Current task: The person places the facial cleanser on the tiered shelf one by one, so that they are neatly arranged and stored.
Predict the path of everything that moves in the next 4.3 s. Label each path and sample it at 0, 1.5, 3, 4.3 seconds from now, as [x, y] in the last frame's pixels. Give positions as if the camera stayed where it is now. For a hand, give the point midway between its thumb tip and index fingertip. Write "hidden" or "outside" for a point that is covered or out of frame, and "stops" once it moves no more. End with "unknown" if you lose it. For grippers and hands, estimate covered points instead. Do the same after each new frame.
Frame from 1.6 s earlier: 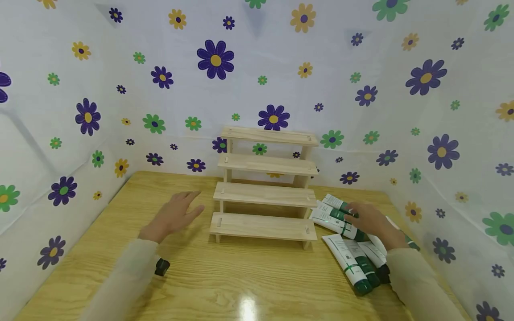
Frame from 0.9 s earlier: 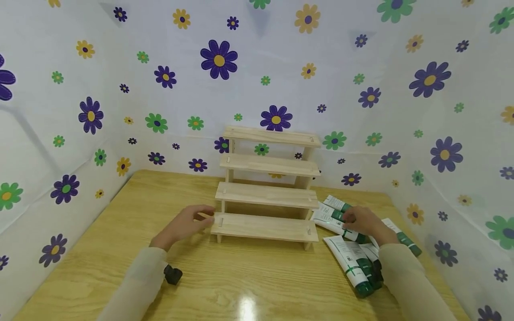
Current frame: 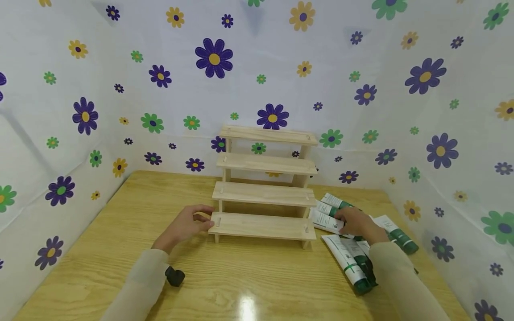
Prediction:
tall white cleanser tube with green cap: [336, 225] [347, 169] [301, 120] [253, 108]
right hand: [336, 224] [349, 173] [302, 125] [255, 115]

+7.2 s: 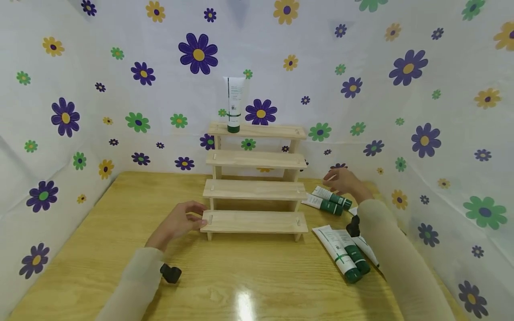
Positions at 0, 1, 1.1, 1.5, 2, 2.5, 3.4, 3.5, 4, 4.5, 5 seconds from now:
short white and green cleanser tube: [324, 204] [323, 205] [324, 205] [324, 206] [324, 206] [326, 192] [331, 143] [328, 137] [304, 118] [281, 115] [271, 113]
right hand: [323, 182] [323, 202] [323, 203] [323, 205] [323, 205] [328, 193] [331, 145] [329, 138] [306, 121] [284, 118] [274, 115]

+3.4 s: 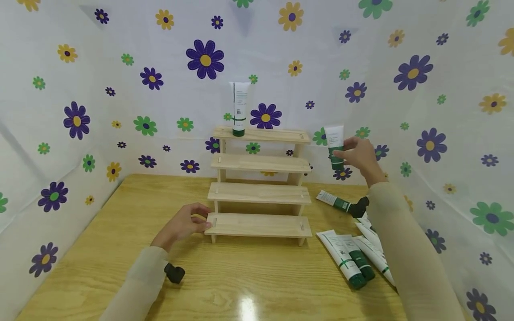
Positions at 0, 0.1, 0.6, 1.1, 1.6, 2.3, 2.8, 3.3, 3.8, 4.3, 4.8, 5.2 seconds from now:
short white and green cleanser tube: [336, 147] [333, 141] [309, 123] [285, 120] [276, 117] [271, 116] stops
right hand: [336, 149] [334, 143] [311, 125] [288, 122] [279, 120] [274, 119] [290, 124] [317, 140] [329, 174] [336, 196] [339, 200] [333, 202]

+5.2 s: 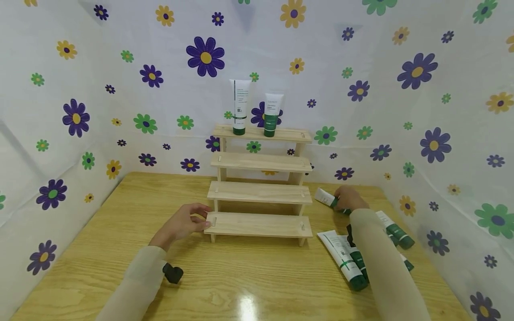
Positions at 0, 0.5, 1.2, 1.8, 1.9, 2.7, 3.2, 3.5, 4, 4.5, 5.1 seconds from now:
short white and green cleanser tube: [333, 202] [334, 201] [338, 180] [338, 166] [338, 163] [334, 140] [325, 129] [322, 122] [313, 119] [304, 118] [300, 118]
right hand: [334, 203] [336, 203] [338, 182] [338, 168] [338, 165] [333, 142] [323, 133] [321, 125] [313, 122] [305, 121] [302, 119]

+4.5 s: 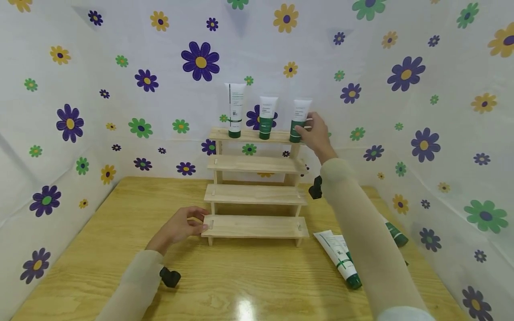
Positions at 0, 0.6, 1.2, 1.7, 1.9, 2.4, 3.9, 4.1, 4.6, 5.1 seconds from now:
tall white cleanser tube with green cap: [338, 259] [338, 259] [338, 259] [338, 259] [338, 259] [338, 259] [336, 257] [334, 256] [333, 255] [334, 244]
right hand: [299, 123] [296, 121] [296, 120] [304, 133] [312, 144] [327, 187] [331, 240] [329, 241] [326, 242] [329, 229]

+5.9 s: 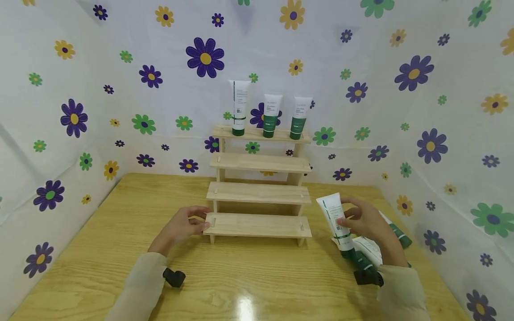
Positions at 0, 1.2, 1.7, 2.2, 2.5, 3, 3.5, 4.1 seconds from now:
tall white cleanser tube with green cap: [337, 225] [307, 164] [294, 154] [283, 146] [276, 143] [265, 141] [259, 141] [257, 139]
right hand: [336, 209] [310, 151] [297, 142] [288, 137] [282, 134] [270, 133] [265, 132] [262, 130]

